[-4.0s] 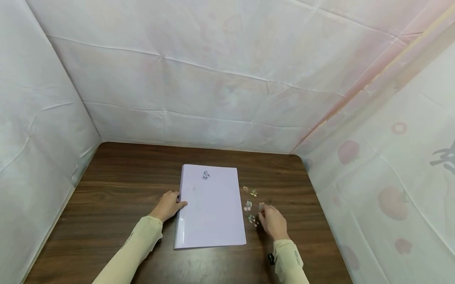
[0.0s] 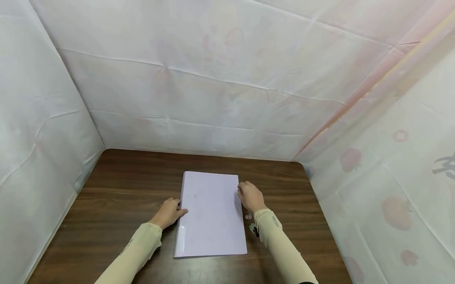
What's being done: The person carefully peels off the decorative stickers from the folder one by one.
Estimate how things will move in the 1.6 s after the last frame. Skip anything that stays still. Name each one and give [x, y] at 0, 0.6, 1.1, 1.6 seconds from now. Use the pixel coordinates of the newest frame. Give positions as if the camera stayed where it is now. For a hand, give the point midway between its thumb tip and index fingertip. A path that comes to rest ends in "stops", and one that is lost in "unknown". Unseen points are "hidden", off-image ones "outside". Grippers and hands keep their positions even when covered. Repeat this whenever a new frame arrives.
left hand: [181, 210] [181, 208] [181, 206] [185, 197]
right hand: [237, 190] [230, 206] stops

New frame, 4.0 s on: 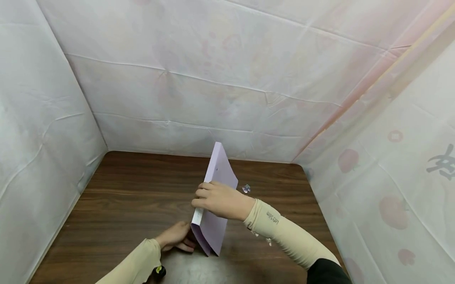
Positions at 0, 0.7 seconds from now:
right hand: [198, 206] [204, 198]

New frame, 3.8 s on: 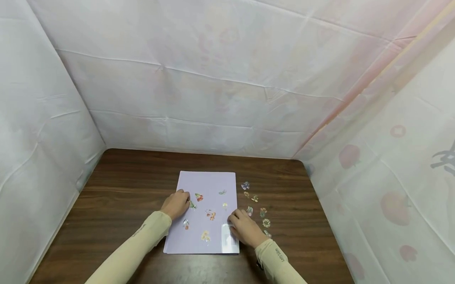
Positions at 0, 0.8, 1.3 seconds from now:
yellow tulip bouquet sticker: [192, 205] [193, 205] [168, 201]
left hand: [185, 204] [184, 204] [157, 204]

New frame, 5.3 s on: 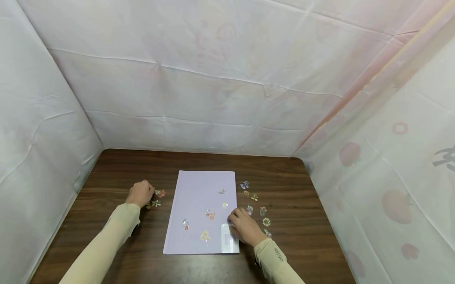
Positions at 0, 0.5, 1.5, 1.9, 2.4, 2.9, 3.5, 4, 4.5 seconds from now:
pink blossom cluster sticker: [210, 214] [210, 214] [210, 214] [211, 216] [211, 216] [176, 216] [153, 220] [156, 218] [156, 218]
left hand: [149, 191] [153, 194] [202, 215] [203, 215] [202, 216] [166, 219] [140, 224] [144, 218] [179, 225]

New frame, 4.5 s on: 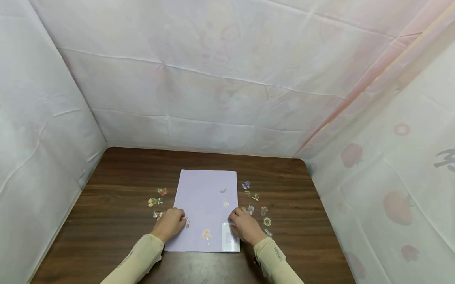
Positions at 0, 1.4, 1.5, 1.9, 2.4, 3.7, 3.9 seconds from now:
pink tulip sticker with leaves: [187, 223] [151, 228] stops
left hand: [181, 223] [141, 227] [140, 226] [152, 220] [195, 208] [222, 204] [222, 203]

